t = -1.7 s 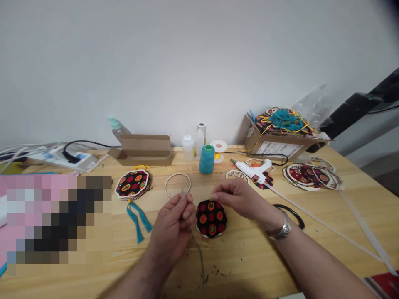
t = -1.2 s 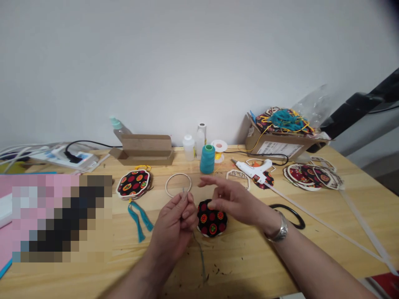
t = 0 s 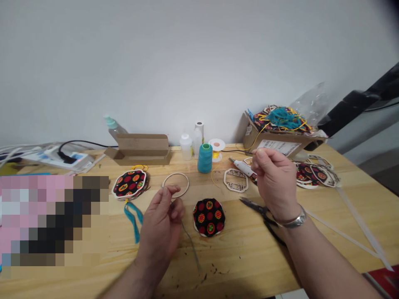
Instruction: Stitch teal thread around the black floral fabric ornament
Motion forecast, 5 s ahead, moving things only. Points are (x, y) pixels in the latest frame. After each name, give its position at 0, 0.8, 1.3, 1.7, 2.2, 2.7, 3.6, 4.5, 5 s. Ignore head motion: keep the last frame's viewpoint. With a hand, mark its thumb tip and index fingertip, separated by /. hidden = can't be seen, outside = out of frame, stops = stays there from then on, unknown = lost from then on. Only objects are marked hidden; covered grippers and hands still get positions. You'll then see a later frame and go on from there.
teal thread strand: (188, 237) (195, 244) (194, 244) (195, 243) (195, 244) (195, 243) (200, 235) (201, 227) (200, 226)
left hand: (174, 189)/(175, 191) (205, 206)/(204, 218) (204, 204)/(208, 215) (205, 205)/(209, 218) (205, 207)/(209, 219) (206, 208)/(210, 221) (206, 206)/(210, 219) (209, 210)/(223, 219) (207, 206)/(212, 211)
right hand: (257, 152)/(253, 154) (206, 206)/(206, 207) (209, 197)/(211, 203) (206, 208)/(207, 211) (208, 194)/(207, 200) (205, 207)/(199, 201) (217, 183)/(216, 191) (215, 200)/(218, 207) (210, 263)/(203, 272)

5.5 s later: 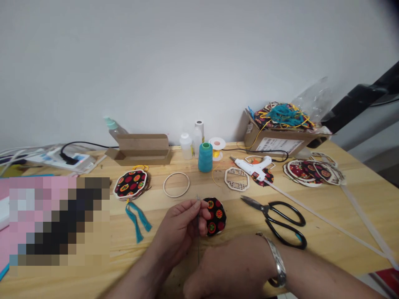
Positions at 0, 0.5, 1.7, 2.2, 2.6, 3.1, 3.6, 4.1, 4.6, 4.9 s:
black scissors: (274, 217) (274, 217) (274, 217) (274, 217) (274, 217) (274, 217) (271, 215) (269, 218) (245, 230) (245, 229)
teal thread strand: (199, 245) (199, 238) (206, 250) (206, 251) (208, 249) (207, 245) (203, 245) stops
left hand: (202, 201)/(208, 206) (202, 202)/(207, 208) (204, 204)/(208, 214) (206, 206)/(209, 221) (203, 202)/(213, 207) (206, 204)/(208, 213) (202, 201)/(206, 206) (202, 202)/(204, 204) stops
right hand: outside (203, 282)/(203, 291) (209, 195)/(214, 212) (201, 202)/(200, 207) (206, 195)/(206, 199) (207, 193)/(207, 196) (278, 222)/(272, 212) (283, 229)/(272, 218) (240, 242)/(253, 241) (235, 240)/(251, 240)

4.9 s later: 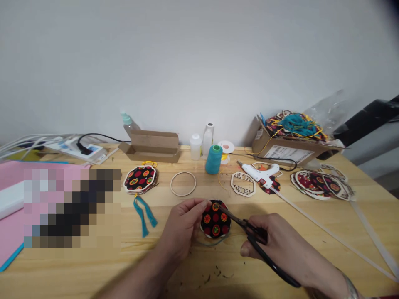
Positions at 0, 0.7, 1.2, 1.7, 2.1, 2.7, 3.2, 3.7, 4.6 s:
black scissors: (252, 234) (240, 227) (241, 225) (262, 259) (289, 229) (299, 227) stops
teal thread strand: (209, 244) (209, 244) (210, 245) (209, 243) (208, 245) (210, 245) (212, 240) (208, 208) (203, 201)
left hand: (211, 201)/(212, 204) (214, 207)/(220, 207) (216, 207)/(221, 208) (203, 195)/(208, 200) (194, 190)/(210, 198) (196, 193)/(213, 191) (215, 206)/(219, 204) (211, 204)/(213, 209) (205, 198)/(208, 202)
right hand: (241, 245)/(257, 246) (228, 234)/(246, 240) (228, 231)/(244, 239) (269, 271)/(272, 265) (296, 236)/(295, 237) (209, 205)/(208, 210) (217, 198)/(216, 202) (220, 199)/(218, 204) (217, 205)/(219, 208)

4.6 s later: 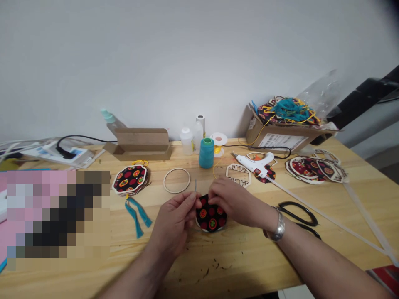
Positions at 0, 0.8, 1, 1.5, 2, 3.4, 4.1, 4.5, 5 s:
teal thread strand: (195, 198) (199, 198) (200, 198) (196, 196) (193, 193) (200, 194) (203, 195) stops
left hand: (198, 194)/(201, 198) (201, 197)/(206, 202) (201, 197)/(204, 206) (198, 195)/(206, 197) (195, 192)/(204, 195) (201, 199)/(206, 206) (205, 201)/(213, 206) (205, 200)/(210, 210) (204, 200)/(207, 211)
right hand: (211, 200)/(213, 203) (216, 185)/(216, 190) (207, 202)/(207, 207) (205, 212)/(204, 216) (204, 214)/(204, 218) (202, 198)/(201, 198) (203, 196)/(205, 199) (204, 193)/(206, 198) (206, 189)/(207, 202)

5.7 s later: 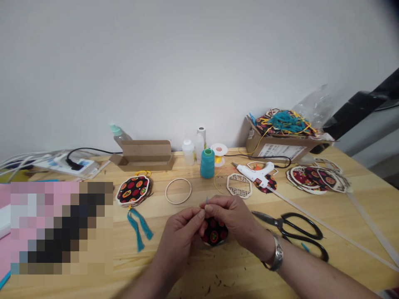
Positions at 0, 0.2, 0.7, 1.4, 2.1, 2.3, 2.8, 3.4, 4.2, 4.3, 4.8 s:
teal thread strand: (206, 207) (206, 207) (206, 210) (211, 196) (210, 200) (206, 204) (203, 237) (200, 264) (200, 270) stops
left hand: (206, 212)/(205, 229) (207, 213)/(206, 229) (208, 214)/(210, 228) (194, 204)/(197, 203) (208, 213)/(217, 227) (210, 215)/(215, 220) (205, 210)/(209, 213) (204, 210)/(206, 219) (211, 215)/(209, 231) (210, 213)/(208, 231) (209, 212)/(209, 227)
right hand: (206, 207)/(203, 217) (205, 209)/(205, 216) (206, 207)/(208, 216) (240, 172)/(243, 183) (206, 232)/(204, 242) (204, 249)/(200, 258) outside (205, 218)/(208, 236) (204, 209)/(207, 214) stops

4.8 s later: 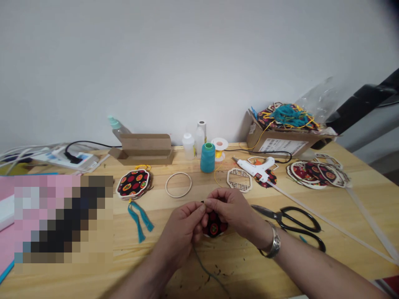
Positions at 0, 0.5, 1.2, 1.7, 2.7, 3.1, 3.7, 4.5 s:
black scissors: (287, 222) (287, 222) (281, 220) (268, 218) (239, 219) (234, 219) (232, 218) (230, 210)
left hand: (209, 205)/(209, 219) (206, 204)/(209, 209) (205, 204)/(208, 208) (205, 202)/(208, 207) (205, 199)/(208, 203) (207, 202)/(211, 204) stops
right hand: (205, 201)/(208, 207) (215, 196)/(215, 201) (293, 226)/(282, 211) (276, 226)/(269, 211) (231, 235)/(249, 227) (224, 235)/(239, 228) (223, 230)/(237, 228) (226, 217)/(239, 219)

